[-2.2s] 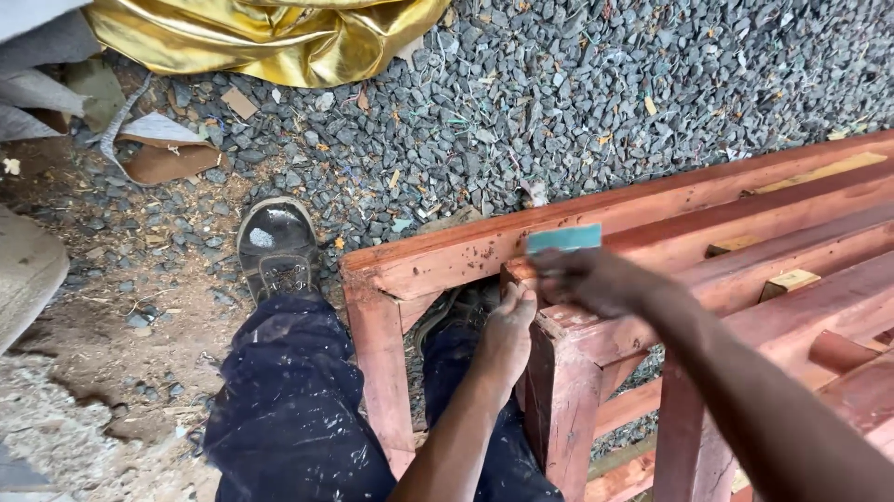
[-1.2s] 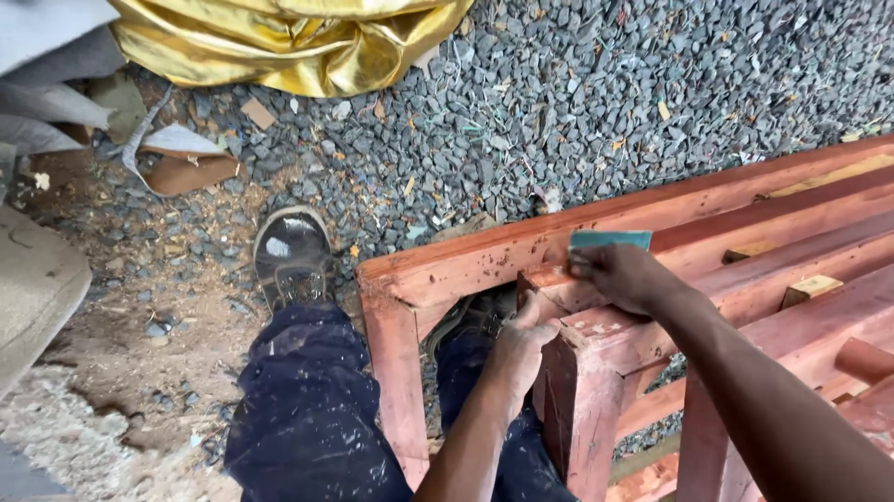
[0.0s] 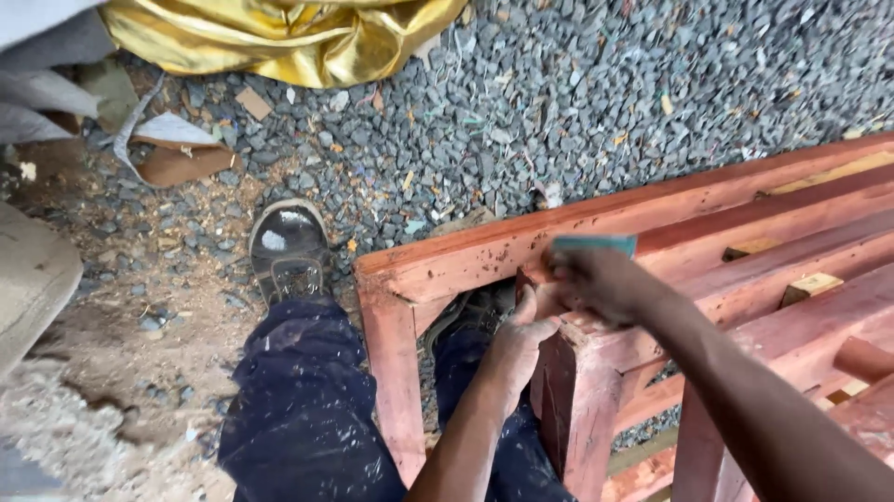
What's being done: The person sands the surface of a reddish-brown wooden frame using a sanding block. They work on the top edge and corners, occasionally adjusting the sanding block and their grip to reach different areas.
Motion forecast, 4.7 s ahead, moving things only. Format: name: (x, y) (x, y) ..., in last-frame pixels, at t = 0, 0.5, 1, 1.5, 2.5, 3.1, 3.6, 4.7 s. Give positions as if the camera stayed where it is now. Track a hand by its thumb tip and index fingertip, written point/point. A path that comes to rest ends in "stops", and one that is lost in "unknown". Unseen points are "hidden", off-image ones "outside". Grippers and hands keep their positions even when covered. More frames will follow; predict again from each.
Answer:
teal sanding block: (594, 250) (592, 261) (583, 247) (592, 263) (629, 244) (613, 245) (578, 262) (571, 258)
left hand: (559, 319)/(530, 285) (557, 313)/(526, 279) (550, 300)/(521, 274) (536, 293)/(513, 278) (478, 284)/(500, 283) (440, 248)/(463, 250) (438, 239)/(464, 244) (496, 242)/(484, 233)
right hand: (566, 277)/(561, 272) (565, 283)/(565, 285) (550, 275)/(544, 268) (578, 291)/(556, 279) (566, 264)/(557, 254) (574, 282)/(575, 275) (537, 291)/(534, 291) (543, 283)/(542, 299)

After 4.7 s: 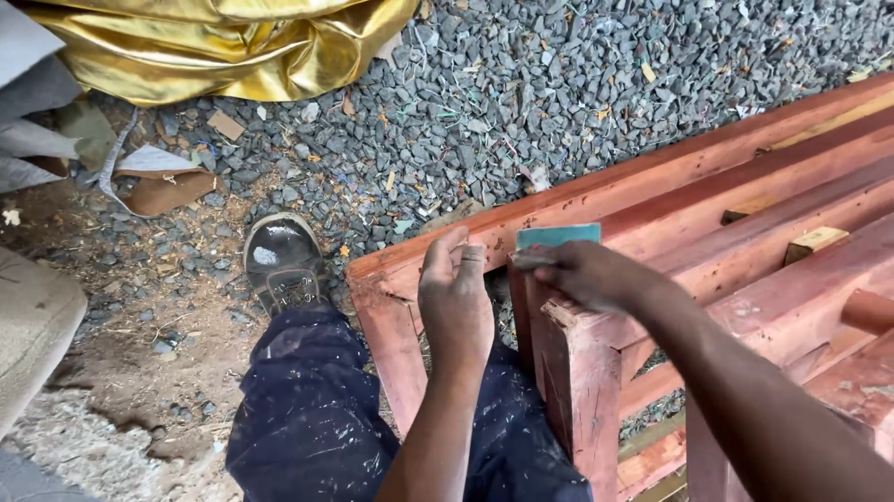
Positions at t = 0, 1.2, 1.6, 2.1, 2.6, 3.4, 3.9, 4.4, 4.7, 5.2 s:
teal sanding block: (557, 243) (512, 253) (521, 255) (520, 253) (498, 273) (530, 248) (547, 250) (551, 239) (555, 243) (531, 248)
left hand: (471, 238)/(462, 229) (528, 298)/(520, 252) (527, 303)/(534, 279) (534, 284)/(519, 273) (522, 258)/(507, 258) (531, 269)/(536, 252) (548, 270)/(543, 261) (564, 256)/(556, 252) (574, 252)/(557, 248) (561, 282)/(543, 263)
right hand: (530, 271)/(533, 287) (628, 226)/(620, 220) (629, 224)/(621, 219) (626, 229)/(619, 225) (625, 232)/(618, 226) (625, 231)/(618, 224) (629, 229)/(623, 223) (630, 226)/(624, 229) (630, 220)/(629, 216) (631, 218)/(629, 219)

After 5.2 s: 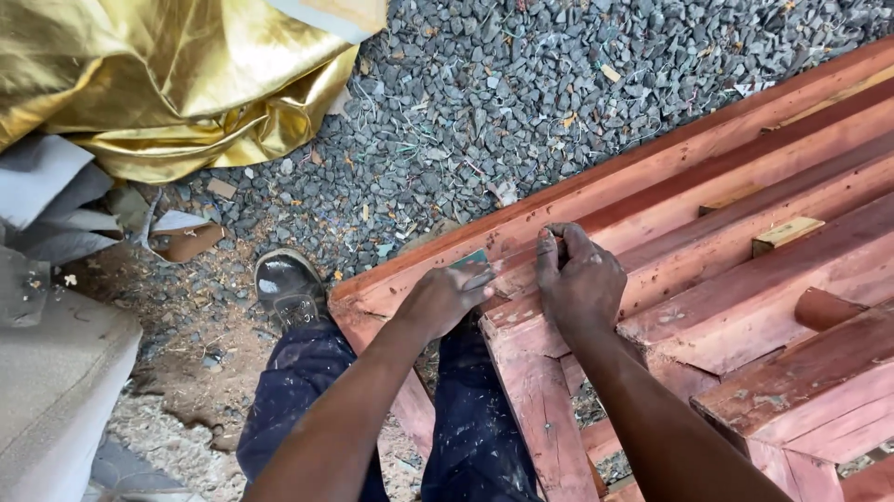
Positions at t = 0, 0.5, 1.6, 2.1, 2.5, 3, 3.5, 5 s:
teal sanding block: (465, 269) (455, 269) (472, 268) (458, 274) (452, 287) (467, 285) (444, 269) (457, 263)
left hand: (487, 299)/(483, 281) (485, 289)/(484, 277) (497, 285)/(495, 283) (489, 286)/(486, 284) (453, 262)/(459, 273) (495, 298)/(489, 287) (451, 265)/(446, 259) (461, 273)/(460, 272)

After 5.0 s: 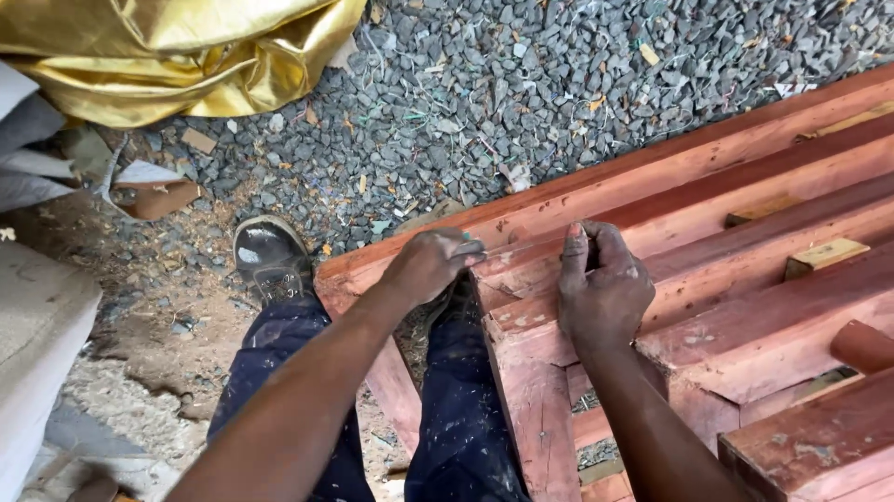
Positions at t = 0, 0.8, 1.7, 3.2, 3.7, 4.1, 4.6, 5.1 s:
teal sanding block: (461, 250) (454, 258) (494, 249) (426, 262) (530, 241) (535, 235) (500, 253) (475, 269)
left hand: (465, 262)/(463, 259) (455, 269)/(455, 263) (503, 260)/(501, 260) (436, 268)/(426, 257) (520, 270)/(521, 269) (549, 279)/(540, 263) (509, 293)/(497, 292) (485, 301)/(490, 314)
right hand: (574, 231)/(572, 235) (581, 228)/(577, 235) (576, 226)/(576, 235) (585, 232)/(587, 235) (590, 227)/(591, 233) (585, 227)/(587, 231) (587, 229)/(591, 230) (585, 229)/(581, 237)

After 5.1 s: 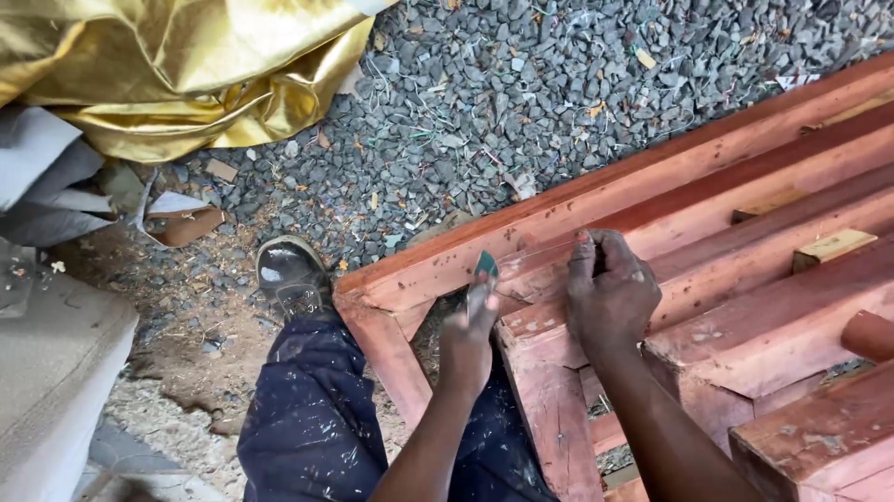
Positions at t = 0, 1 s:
teal sanding block: (482, 279) (488, 254)
left hand: (493, 309)/(499, 322) (502, 272)/(499, 276)

